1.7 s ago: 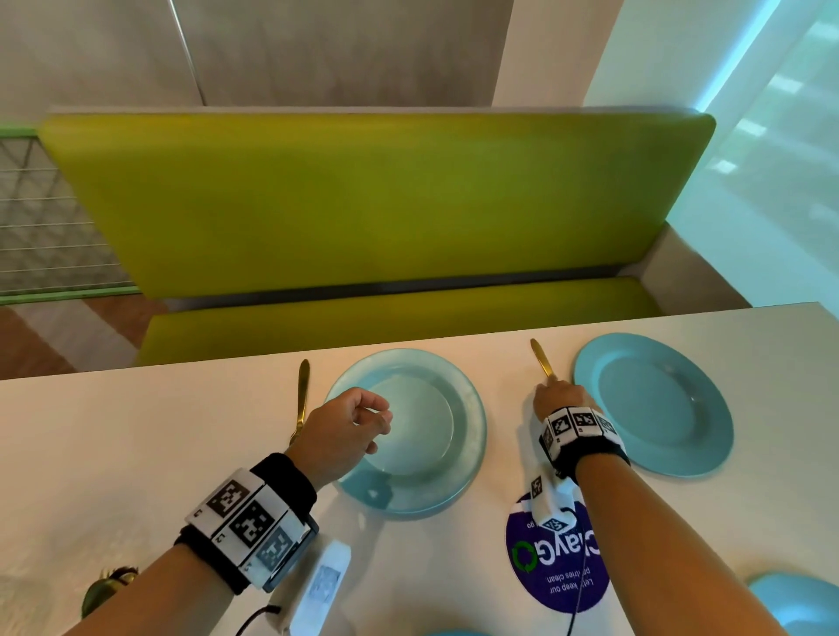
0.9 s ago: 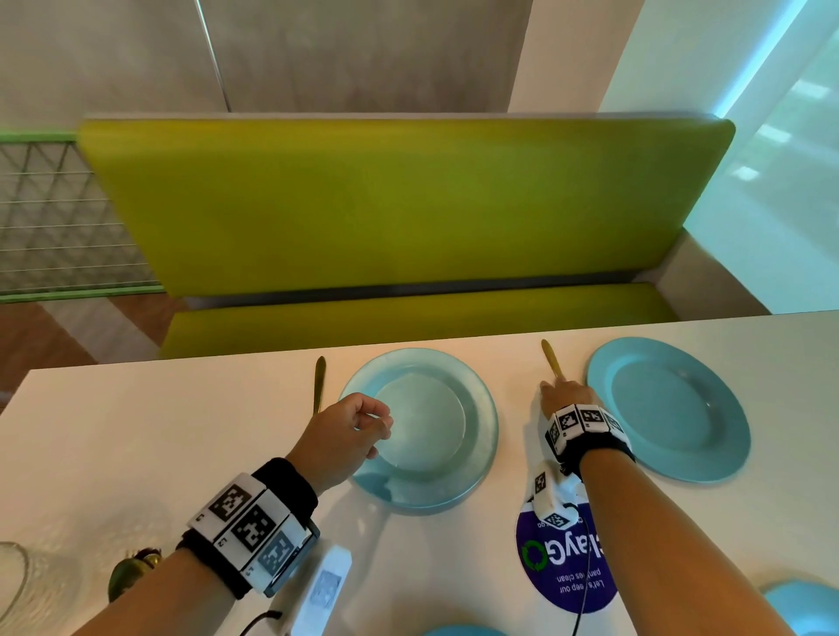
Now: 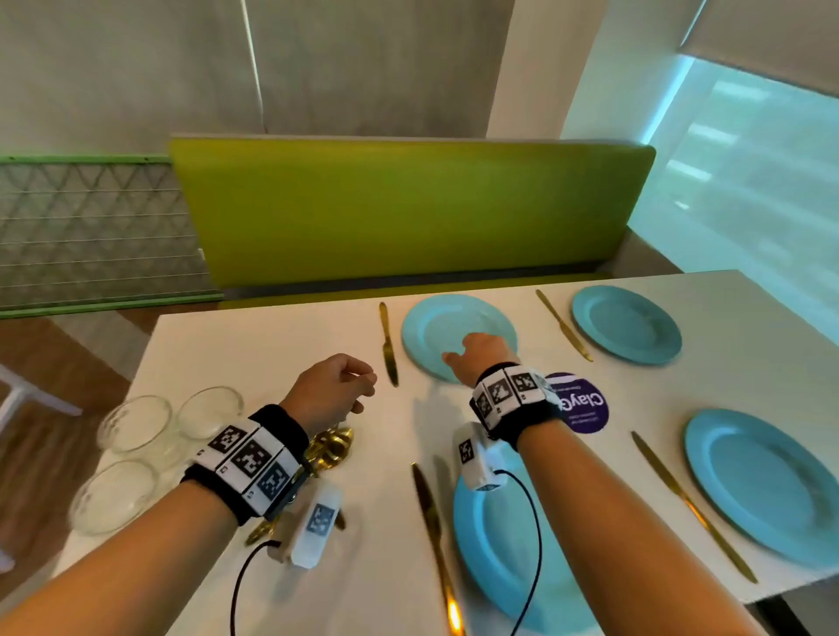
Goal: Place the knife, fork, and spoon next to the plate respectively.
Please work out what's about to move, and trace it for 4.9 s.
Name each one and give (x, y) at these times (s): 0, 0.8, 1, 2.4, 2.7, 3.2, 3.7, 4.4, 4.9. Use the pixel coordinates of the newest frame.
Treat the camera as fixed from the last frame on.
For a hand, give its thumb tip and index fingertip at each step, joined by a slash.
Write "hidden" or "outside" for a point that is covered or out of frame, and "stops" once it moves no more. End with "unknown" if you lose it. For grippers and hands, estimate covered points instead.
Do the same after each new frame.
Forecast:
bunch of gold spoons and forks: (319, 459) (276, 465) (285, 473) (324, 506) (333, 516) (403, 484) (490, 411) (552, 402) (556, 402)
gold spoon: hidden hidden hidden hidden hidden hidden (531, 417) (636, 490) (629, 502)
left hand: (374, 370)/(374, 369) (161, 492)/(163, 490) (180, 494)/(179, 495) (362, 476)/(372, 499) (369, 484)/(390, 501) (424, 466)/(439, 489) (491, 408)/(503, 421) (535, 404)/(543, 411) (535, 402)/(544, 409)
right hand: (446, 350)/(467, 344) (280, 489)/(297, 484) (304, 493)/(309, 499) (370, 492)/(350, 515) (363, 501)/(363, 518) (418, 484)/(428, 495) (534, 416)/(535, 426) (644, 503)/(646, 504) (627, 503)/(639, 512)

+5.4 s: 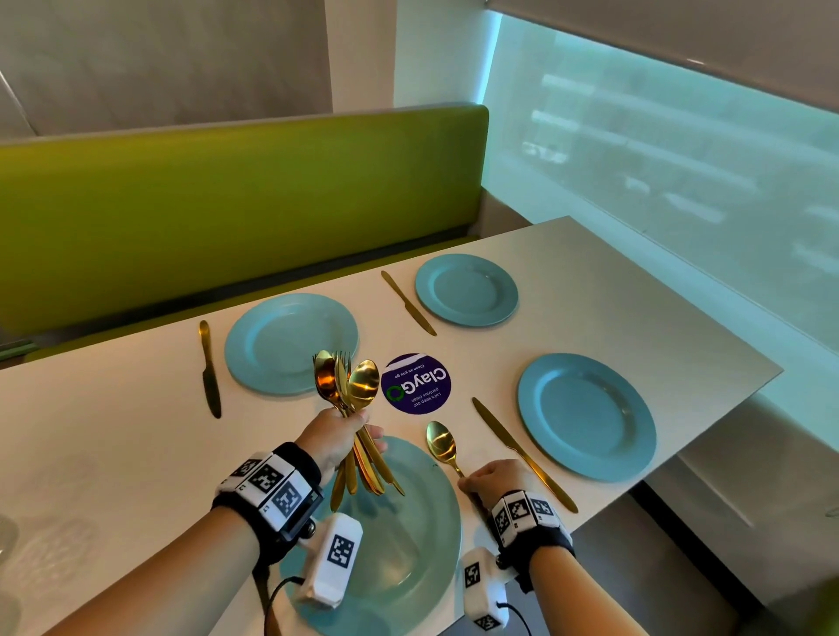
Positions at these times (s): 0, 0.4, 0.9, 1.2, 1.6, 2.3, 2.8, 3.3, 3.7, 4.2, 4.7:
bunch of gold spoons and forks: (351, 420) (352, 428) (284, 439) (227, 440) (245, 400) (232, 345) (229, 344) (227, 340) (230, 333) (288, 384) (377, 346)
gold spoon: (460, 472) (449, 449) stops
gold spoon: hidden hidden hidden hidden hidden (381, 317) (366, 317) (364, 315) (357, 308) stops
gold spoon: hidden hidden hidden hidden hidden hidden hidden hidden hidden (312, 378) (532, 343)
left hand: (362, 409)/(370, 417) (365, 422)/(371, 428) (300, 444)/(314, 449) (235, 460)/(260, 462) (247, 416)/(265, 416) (233, 352)/(242, 351) (229, 349)/(236, 349) (230, 347)/(237, 343) (241, 331)/(248, 330) (301, 378)/(310, 382) (387, 342)/(393, 350)
right hand: (459, 479)/(467, 485) (452, 449)/(462, 463) (301, 431)/(287, 424) (250, 501)/(226, 490) (291, 442)/(270, 434) (376, 320)/(388, 320) (365, 300)/(364, 301) (359, 311)/(373, 308) (289, 304)/(297, 312) (307, 398)/(302, 397) (534, 342)/(531, 349)

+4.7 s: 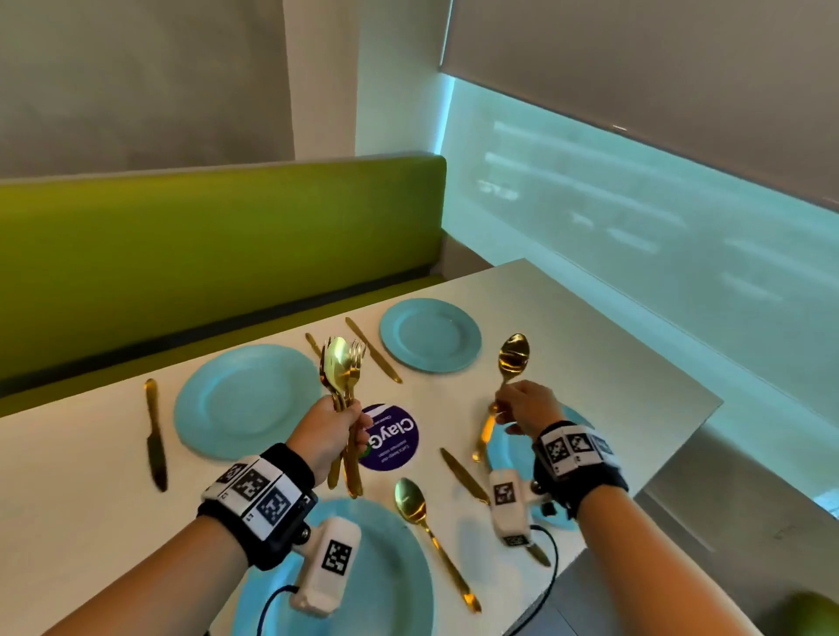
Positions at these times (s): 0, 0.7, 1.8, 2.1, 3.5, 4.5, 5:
bunch of gold spoons and forks: (345, 407) (440, 376) (447, 374) (408, 390) (27, 595) (287, 477) (372, 371)
gold spoon: (499, 393) (600, 423) (593, 420) stops
left hand: (355, 401)/(362, 410) (447, 380)/(456, 380) (447, 378)/(456, 380) (409, 394)/(417, 396) (51, 597)/(51, 598) (290, 496)/(301, 490) (378, 375)/(382, 377)
right hand: (500, 392)/(498, 400) (607, 432)/(608, 439) (488, 363)/(485, 363) (408, 385)/(415, 402) outside (295, 480)/(293, 474) (397, 394)/(392, 391)

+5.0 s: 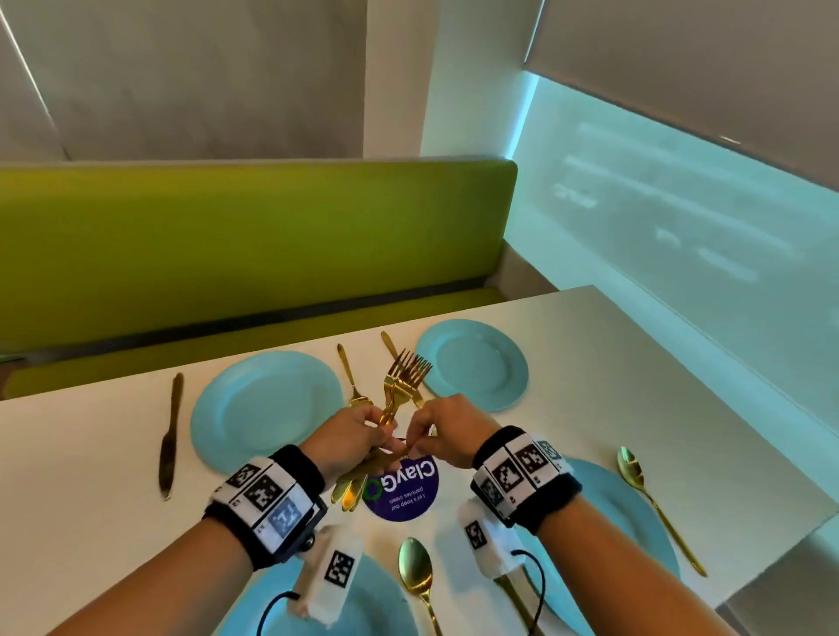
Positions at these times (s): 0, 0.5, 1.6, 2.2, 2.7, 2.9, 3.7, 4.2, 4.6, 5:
bunch of gold spoons and forks: (387, 417) (388, 363) (393, 364) (391, 369) (381, 370) (384, 369) (351, 388) (269, 376) (253, 384) (261, 384)
gold spoon: (408, 450) (548, 363) (543, 355) (528, 348) (514, 338) stops
left hand: (393, 423)/(397, 426) (392, 362)/(400, 365) (395, 366)/(404, 367) (392, 371)/(401, 372) (384, 372)/(392, 372) (389, 371)/(397, 372) (358, 381)/(362, 393) (276, 369)/(283, 375) (259, 379)/(266, 384) (258, 377)/(272, 380)
right hand: (412, 447)/(408, 441) (545, 362)/(551, 364) (549, 365)/(543, 360) (538, 359)/(533, 348) (520, 341)/(520, 347) (524, 333)/(513, 321) (368, 399)/(363, 401) (379, 363)/(384, 364) (384, 369)/(396, 368) (390, 364)/(398, 366)

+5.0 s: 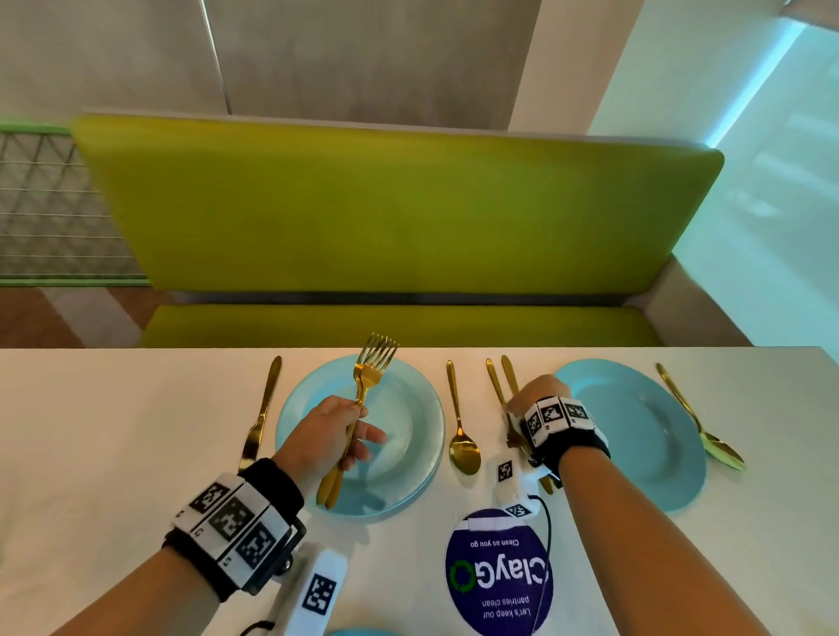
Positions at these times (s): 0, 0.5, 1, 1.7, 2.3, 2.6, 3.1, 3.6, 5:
bunch of gold spoons and forks: (354, 413) (337, 426) hidden hidden hidden hidden hidden hidden hidden
gold fork: hidden (372, 417) (175, 463) (224, 410) (241, 405) stops
gold fork: hidden hidden (163, 443) (11, 386) (17, 392) (25, 394) (118, 466) outside outside
left hand: (352, 404)/(367, 412) (343, 424)/(357, 439) (160, 425)/(177, 448) (2, 380)/(21, 388) (11, 389)/(20, 397) (17, 401)/(30, 399) (109, 475)/(129, 439) outside outside
right hand: (510, 407)/(520, 415) (358, 420)/(351, 416) (185, 459)/(183, 455) (207, 421)/(235, 409) (234, 411)/(257, 413) (204, 374)/(237, 384) (112, 475)/(135, 462) outside outside

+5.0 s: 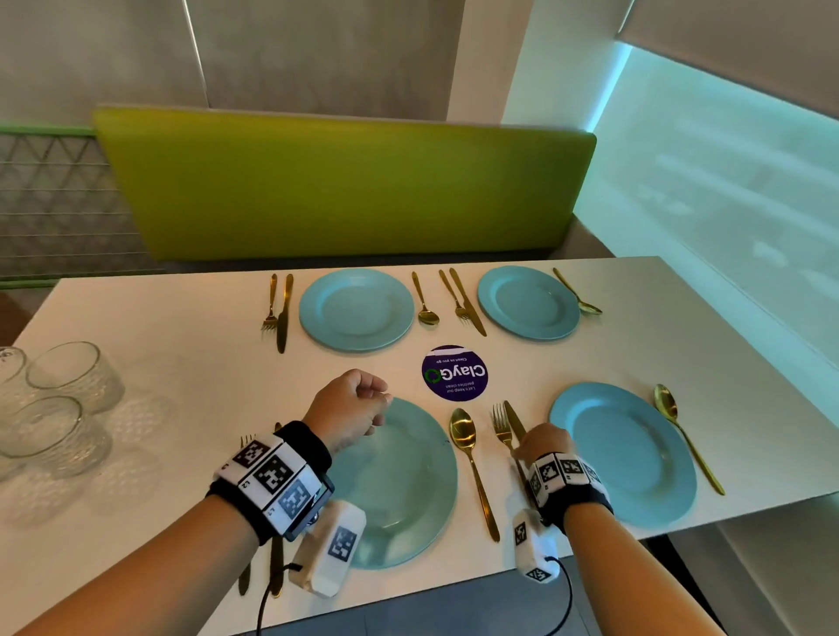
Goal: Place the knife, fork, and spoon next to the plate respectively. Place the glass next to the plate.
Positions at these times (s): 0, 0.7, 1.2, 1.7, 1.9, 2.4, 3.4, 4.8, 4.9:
clear drinking glass: (65, 428) (65, 428) (65, 428) (79, 439) (80, 438) (250, 380) (217, 370) hidden hidden
clear drinking glass: hidden outside outside outside outside outside (96, 358) (443, 344) (442, 344)
left hand: (387, 392)/(386, 388) (102, 378)/(95, 378) outside (5, 478)/outside outside (7, 449)/(28, 403) (125, 400)/(111, 347) (312, 316)/(314, 300) (309, 316)/(310, 302)
right hand: (512, 452)/(531, 454) (199, 394)/(235, 358) (36, 490)/(118, 419) (34, 477)/(103, 417) (33, 476)/(97, 424) (211, 404)/(265, 378) (230, 346)/(278, 299) (419, 357)/(459, 357) (418, 360)/(459, 357)

